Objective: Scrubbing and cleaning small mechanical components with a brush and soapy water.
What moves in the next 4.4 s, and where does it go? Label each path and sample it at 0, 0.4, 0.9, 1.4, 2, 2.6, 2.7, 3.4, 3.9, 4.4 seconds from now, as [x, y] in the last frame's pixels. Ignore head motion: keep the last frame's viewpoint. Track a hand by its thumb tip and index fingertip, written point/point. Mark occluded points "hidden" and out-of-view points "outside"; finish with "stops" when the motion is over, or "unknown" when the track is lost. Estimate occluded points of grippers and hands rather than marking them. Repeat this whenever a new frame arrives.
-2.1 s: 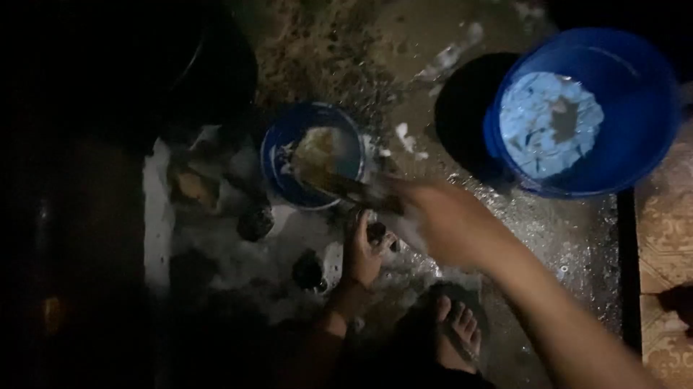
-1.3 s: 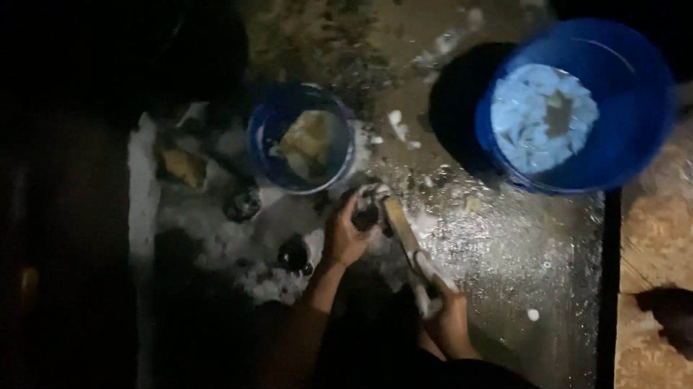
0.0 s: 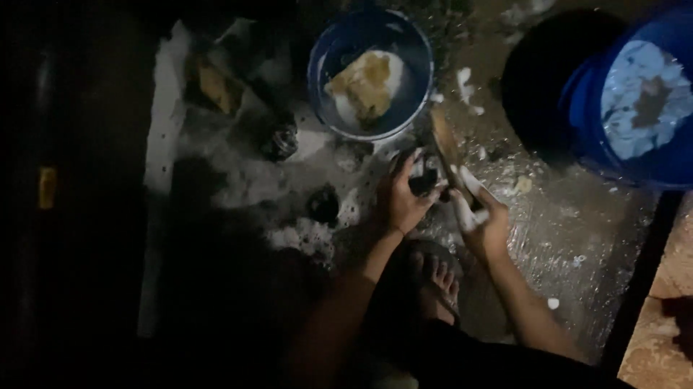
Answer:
wooden scrub brush: [452, 164] [460, 183] [461, 168] [468, 217] [462, 167] [474, 223] [471, 214] [470, 227] [464, 214] [449, 165]
left hand: [443, 184]/[413, 147] [444, 187]/[419, 148] [454, 186]/[425, 147] [437, 194]/[418, 153] [446, 194]/[428, 150] [437, 194]/[418, 157] [443, 188]/[425, 150] [440, 190]/[421, 152] [434, 196]/[420, 153] [437, 195]/[415, 158]
right hand: [456, 194]/[466, 171] [453, 216]/[460, 213] [463, 202]/[469, 195] [478, 268]/[483, 250] [461, 194]/[468, 178] [485, 279]/[498, 250] [478, 258]/[489, 241] [472, 280]/[492, 257] [492, 243]/[490, 240] [457, 199]/[462, 182]

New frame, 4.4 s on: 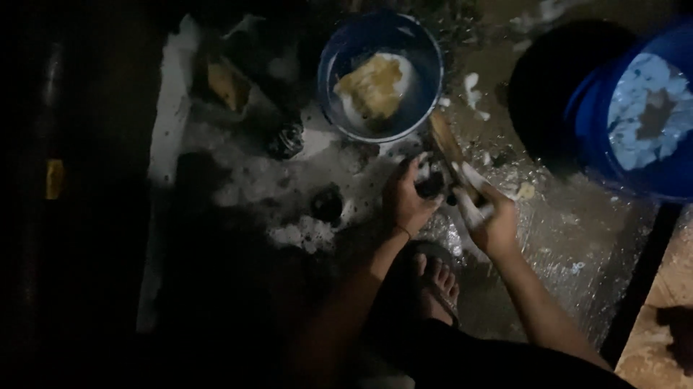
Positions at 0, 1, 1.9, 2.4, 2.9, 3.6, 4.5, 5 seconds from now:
wooden scrub brush: [455, 164] [364, 88] [491, 210] [476, 196] [475, 169] [478, 172] [478, 165] [481, 217]
dark metal engine component: [430, 179] [445, 173] [452, 163] [453, 174] [452, 172] [451, 170] [451, 172] [449, 166]
left hand: [442, 194]/[421, 157] [458, 179]/[462, 149] [453, 186]/[455, 142] [450, 193]/[458, 148] [455, 186]/[460, 144] [452, 191]/[449, 147] [456, 189]/[456, 146] [451, 191]/[448, 145]
right hand: [461, 199]/[467, 182] [382, 69]/[392, 81] [488, 248]/[490, 239] [477, 234]/[480, 222] [473, 193]/[481, 175] [473, 208]/[485, 199] [466, 190]/[472, 192] [483, 263]/[499, 247]

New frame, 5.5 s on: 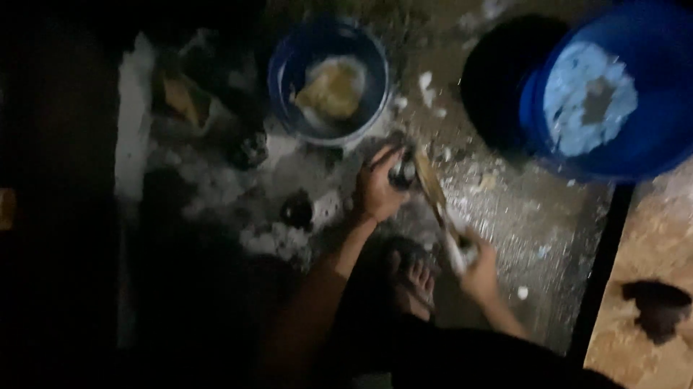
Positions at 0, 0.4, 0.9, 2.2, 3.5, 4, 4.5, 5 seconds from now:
wooden scrub brush: [440, 207] [437, 191] [427, 162] [443, 218] [471, 168] [447, 195] [450, 202] [435, 161]
left hand: [406, 191]/[406, 150] [413, 188]/[405, 149] [413, 185]/[409, 148] [410, 192]/[402, 149] [424, 187]/[393, 150] [420, 193]/[399, 156] stops
right hand: [452, 257]/[465, 227] [446, 237]/[458, 212] [431, 193]/[438, 170] [436, 258]/[444, 248] [480, 187]/[475, 190] [451, 229]/[457, 219] [464, 234]/[472, 226] [433, 181]/[436, 171]

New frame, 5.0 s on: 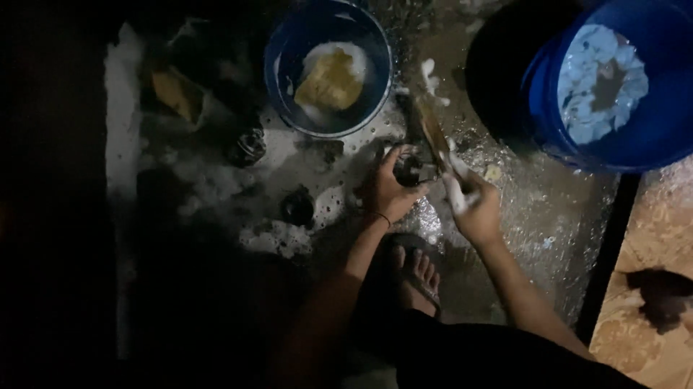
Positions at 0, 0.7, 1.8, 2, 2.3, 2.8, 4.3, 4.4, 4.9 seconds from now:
wooden scrub brush: [442, 155] [439, 173] [454, 180] [456, 203] [449, 174] [459, 200] [306, 97] [301, 71] [354, 75]
dark metal engine component: [409, 168] [412, 170] [418, 174] [416, 162] [403, 168] hidden [404, 179] [401, 170] [396, 176]
left hand: [430, 188]/[409, 148] [428, 191]/[405, 153] [438, 195]/[405, 138] [438, 191]/[403, 142] [419, 200]/[396, 152] unknown
right hand: [439, 176]/[442, 164] [449, 200]/[450, 196] [459, 209]/[458, 211] [468, 243]/[474, 226] [474, 206]/[472, 194] [469, 215]/[458, 208] [330, 77]/[341, 76] [330, 65]/[341, 56] [400, 102]/[396, 98]

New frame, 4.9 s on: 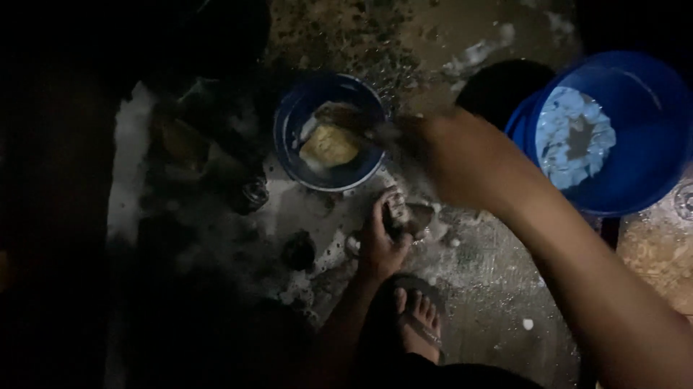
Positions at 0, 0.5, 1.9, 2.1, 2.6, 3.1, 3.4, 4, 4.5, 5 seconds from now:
wooden scrub brush: [366, 129] [436, 261] [432, 255] [432, 209] [432, 248] [428, 231] [438, 247] [430, 224] [431, 226] [428, 251]
dark metal engine component: [403, 215] [396, 210] [385, 211] [388, 209] [384, 210] stops
left hand: [404, 222]/[389, 192] [400, 207]/[382, 196] [396, 209]/[361, 201] [393, 212]/[358, 204] [391, 210]/[358, 201] [391, 208]/[355, 200] [391, 212]/[355, 206] [391, 213]/[358, 206] [387, 215]/[353, 207] [394, 215]/[359, 202]
right hand: [409, 152]/[404, 148] [433, 294]/[441, 280] [436, 276]/[436, 281] [432, 258]/[434, 256] [424, 271]/[428, 268] [425, 263]/[430, 259] [436, 279]/[437, 280] [424, 262]/[425, 261] [427, 254]/[431, 256] [435, 269]/[430, 261]

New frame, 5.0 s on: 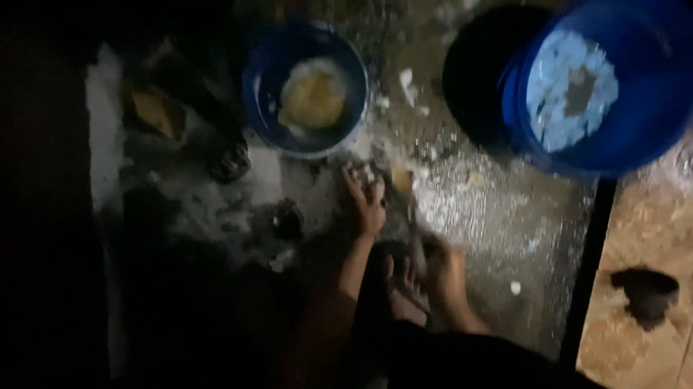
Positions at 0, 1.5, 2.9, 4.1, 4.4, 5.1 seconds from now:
wooden scrub brush: [412, 218] [425, 216] [432, 216] [422, 217] [437, 197] [436, 176]
dark metal engine component: [368, 179] [373, 182] [402, 174] [401, 180] [407, 175] [420, 183]
left hand: [381, 182]/[345, 169] [389, 190]/[355, 175] [404, 182]/[394, 155] [409, 183]/[389, 160] [415, 185]/[403, 161] [431, 196]/[424, 168]
right hand: [417, 237]/[414, 229] [429, 238]/[435, 243] [427, 246]/[430, 250] [436, 228]/[425, 228] [428, 224]/[432, 225] [436, 202]/[431, 212]

